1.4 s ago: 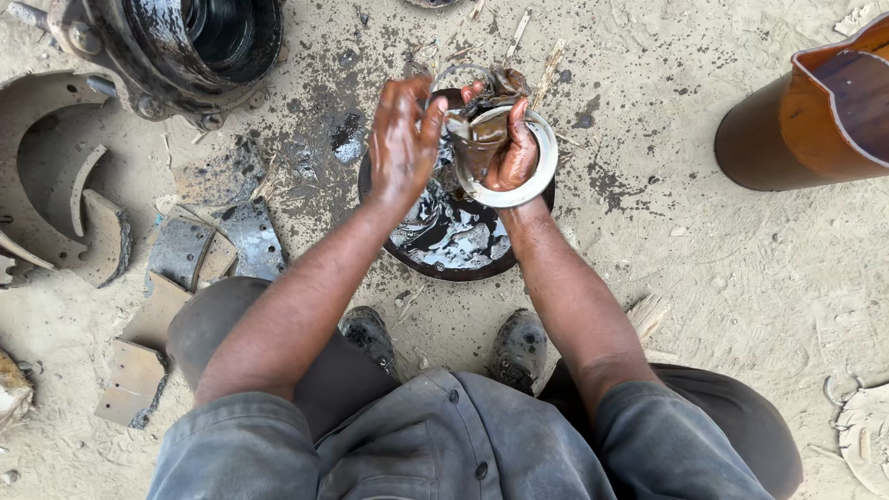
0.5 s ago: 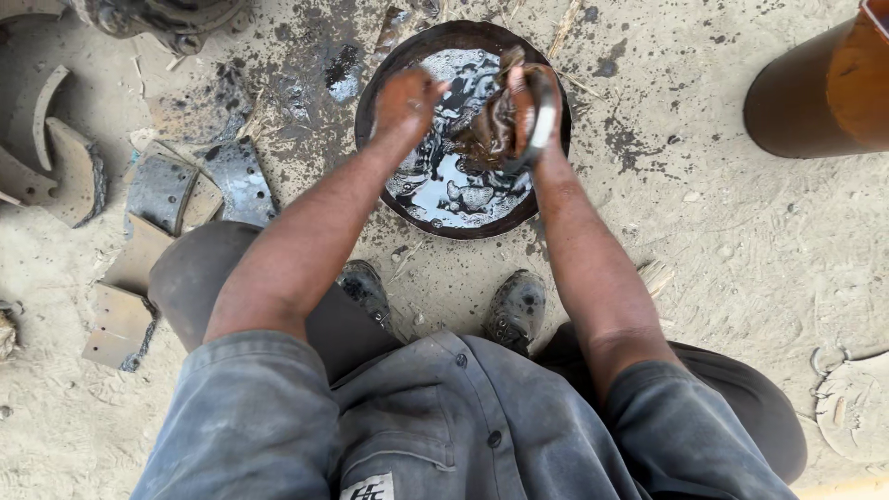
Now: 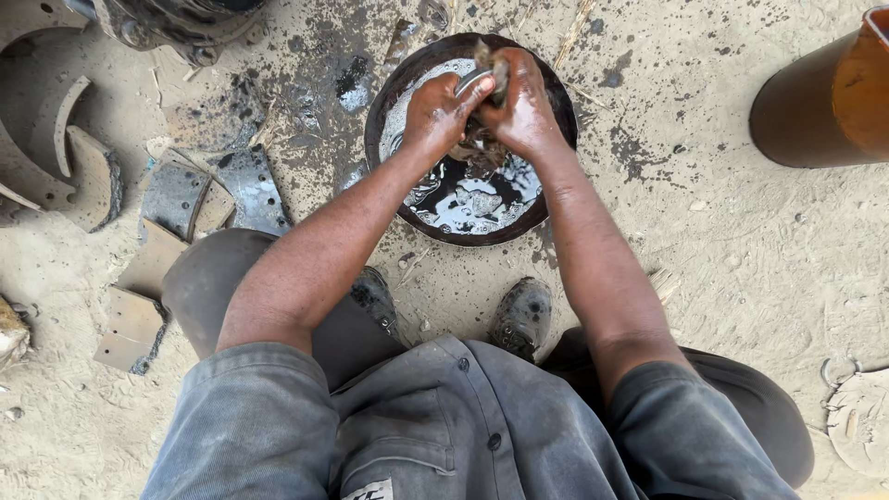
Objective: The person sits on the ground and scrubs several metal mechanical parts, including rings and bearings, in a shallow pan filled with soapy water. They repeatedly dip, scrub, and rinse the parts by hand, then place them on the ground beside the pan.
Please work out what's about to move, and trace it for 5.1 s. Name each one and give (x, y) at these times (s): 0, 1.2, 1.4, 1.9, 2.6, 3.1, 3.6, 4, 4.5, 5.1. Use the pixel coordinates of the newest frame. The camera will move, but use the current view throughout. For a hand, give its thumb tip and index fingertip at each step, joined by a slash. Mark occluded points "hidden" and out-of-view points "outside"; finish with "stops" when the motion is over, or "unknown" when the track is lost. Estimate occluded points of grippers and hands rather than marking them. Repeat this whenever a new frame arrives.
thick silver metal ring: (486, 86) (488, 76) (494, 69) (472, 96) (428, 73) (433, 112) (449, 119) (469, 123) (469, 114) (412, 107)
wet brown rag: (482, 139) (491, 124) (493, 116) (487, 122) (482, 108) (495, 145) (453, 124) (506, 126) (503, 112) (490, 149)
left hand: (487, 88)/(468, 104) (491, 52)/(469, 47) (481, 19)/(473, 26) (467, 39)/(465, 38) (384, 20)/(402, 42) (421, 51)/(425, 82) (433, 98)/(453, 107) (462, 78)/(465, 102) (457, 74)/(473, 95) (376, 60)/(430, 71)
right hand: (480, 105)/(499, 62) (488, 106)/(499, 68) (493, 78)/(512, 66) (487, 93)/(516, 74) (498, 90)/(542, 66) (467, 197)/(468, 158) (465, 131)/(465, 116) (516, 89)/(495, 91) (484, 89)/(482, 80) (480, 135)/(505, 100)

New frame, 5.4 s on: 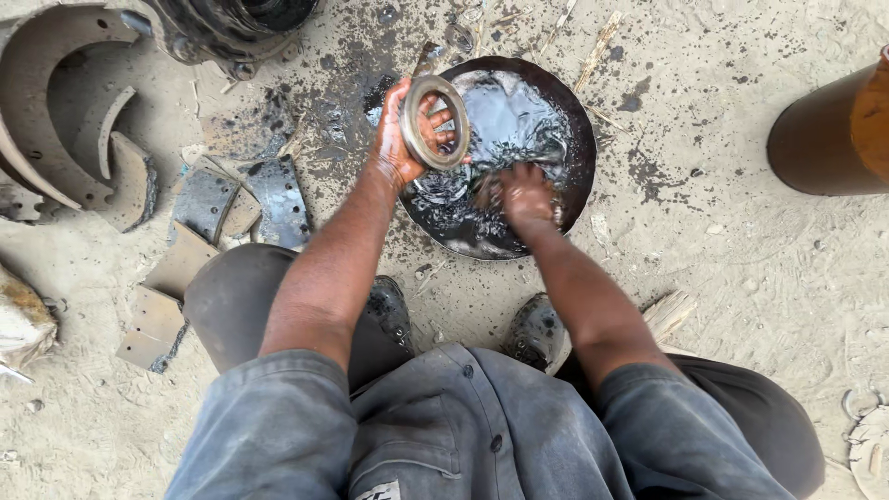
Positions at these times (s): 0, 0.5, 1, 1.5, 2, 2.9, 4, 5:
thick silver metal ring: (435, 122) (473, 148) (491, 159) (466, 120) (470, 107) outside outside outside
wet brown rag: (507, 190) (481, 153) (532, 150) (529, 181) (540, 184) (549, 195) (551, 198) (547, 204)
left hand: (400, 79)/(444, 88) (472, 102)/(490, 116) (492, 141)/(489, 146) (471, 109)/(455, 102) (473, 101)/(455, 103) outside outside outside
right hand: (500, 193)/(507, 172) (471, 136)/(480, 116) (539, 147)/(550, 119) (509, 177)/(528, 138) (520, 176)/(516, 150) (511, 184)/(509, 170) (521, 189)/(512, 179) (519, 192)/(510, 179)

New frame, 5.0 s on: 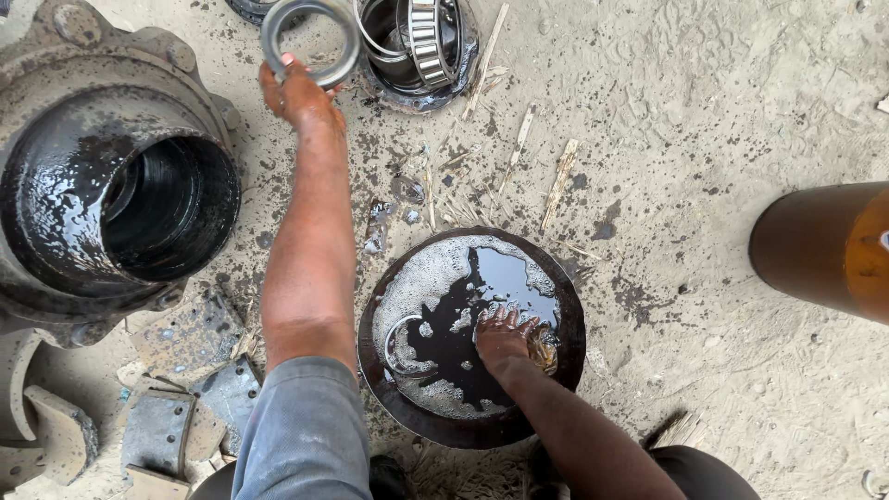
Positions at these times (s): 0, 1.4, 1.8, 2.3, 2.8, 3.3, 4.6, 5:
thick silver metal ring: (310, 40) (349, 3) (412, 2) (424, 17) (421, 24) hidden hidden outside
wet brown rag: (536, 350) (533, 342) (531, 341) (531, 344) (533, 348) (537, 317) (511, 342) (501, 308)
thin silver metal ring: (413, 346) (413, 346) (413, 346) (413, 346) (413, 346) (413, 346) hidden (435, 363)
left hand: (288, 65)/(268, 59) (315, 19)/(299, 6) (381, 14)/(360, 5) (401, 27)/(370, 3) (383, 22)/(367, 16) (415, 245)/(413, 231) (416, 322)/(414, 314) (416, 336)/(416, 325)
right hand: (504, 344)/(489, 318) (503, 336)/(486, 309) (502, 340)/(485, 312) (499, 340)/(483, 312) (500, 349)/(485, 321) (493, 311)/(487, 289) (503, 352)/(504, 303) (501, 310)/(523, 279)

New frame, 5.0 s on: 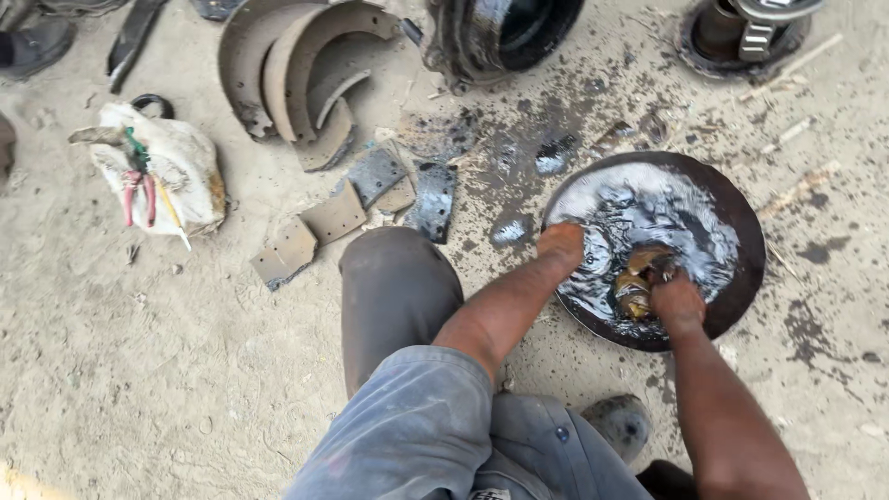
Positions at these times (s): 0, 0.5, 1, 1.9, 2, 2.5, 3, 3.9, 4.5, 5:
wet brown rag: (642, 282) (622, 286) (641, 273) (625, 294) (625, 296) (634, 286) (668, 269) (659, 252) (660, 262) (656, 262)
thin silver metal ring: (586, 250) (579, 249) (581, 254) (586, 254) (592, 254) hidden hidden (599, 144) (662, 28) (699, 17)
left hand: (570, 244)/(573, 242) (582, 263)/(586, 258) (566, 272)/(569, 275) (589, 278)/(581, 271) (598, 279)/(589, 273) (604, 235)/(610, 234) (606, 195)/(606, 198) (574, 148)/(575, 150) (646, 56)/(649, 58) (676, 53)/(673, 48)
right hand: (645, 277)/(675, 274) (626, 293)/(660, 267) (651, 278)/(677, 277) (651, 302)/(658, 288) (657, 303)/(662, 306) (632, 313)/(644, 274) (657, 294)/(673, 274) (637, 276)/(645, 252) (647, 291)/(645, 266) (633, 292)/(640, 272)

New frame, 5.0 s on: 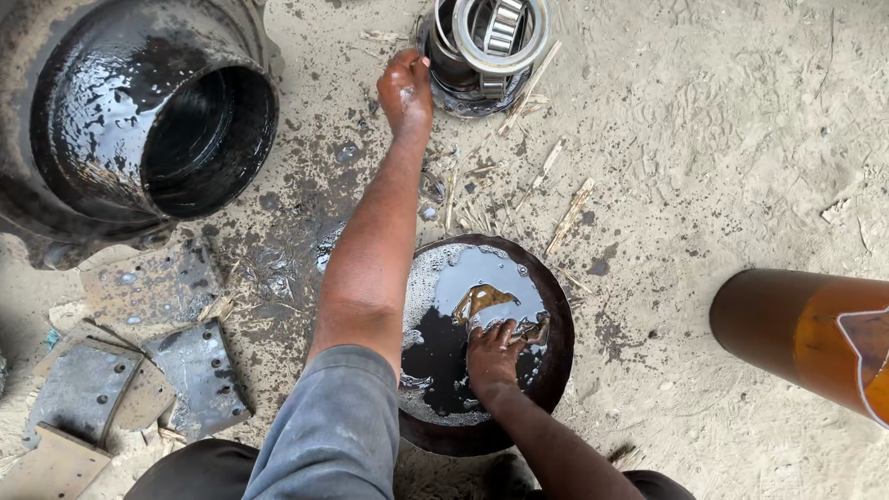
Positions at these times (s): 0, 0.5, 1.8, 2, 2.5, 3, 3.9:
wet brown rag: (493, 311) (494, 314) (491, 279) (494, 324) (509, 351) (498, 362) (420, 365)
dark steel bearing ring: hidden hidden hidden hidden hidden (455, 331) (453, 306)
left hand: (425, 59)/(418, 51) (428, 61)/(417, 54) (445, 365)/(423, 295) (436, 359)/(428, 298) (441, 365)/(418, 303) (457, 317)/(459, 279) (426, 297)/(470, 291)
right hand: (486, 360)/(482, 326) (489, 363)/(479, 326) (475, 329)/(479, 294) (478, 337)/(481, 327) (481, 357)/(513, 320) (466, 397)/(466, 337) (432, 391)/(427, 370)

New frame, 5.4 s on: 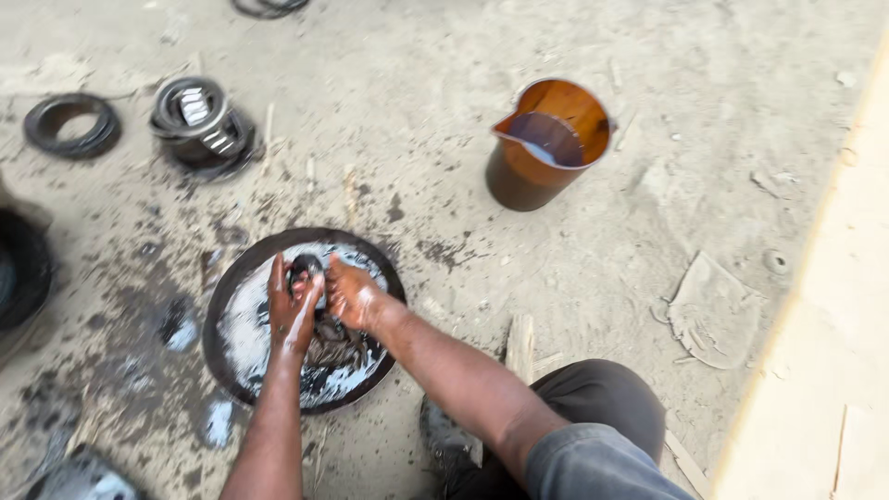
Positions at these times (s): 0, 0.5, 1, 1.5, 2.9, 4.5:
wet brown rag: (331, 337) (332, 328) (289, 331) (313, 307) (255, 312) (305, 272)
dark steel bearing ring: (308, 278) (346, 281) (349, 281) (317, 281) (332, 297) (314, 261)
left hand: (323, 277)/(282, 250) (319, 295)/(330, 288) (308, 319)/(294, 321) (301, 268)/(293, 276) (306, 343)/(297, 339) (293, 250)/(293, 249)
right hand: (332, 252)/(313, 271) (358, 253)/(337, 275) (357, 249)/(337, 271) (324, 256)/(320, 272) (327, 310)/(342, 296) (318, 279)/(320, 264)

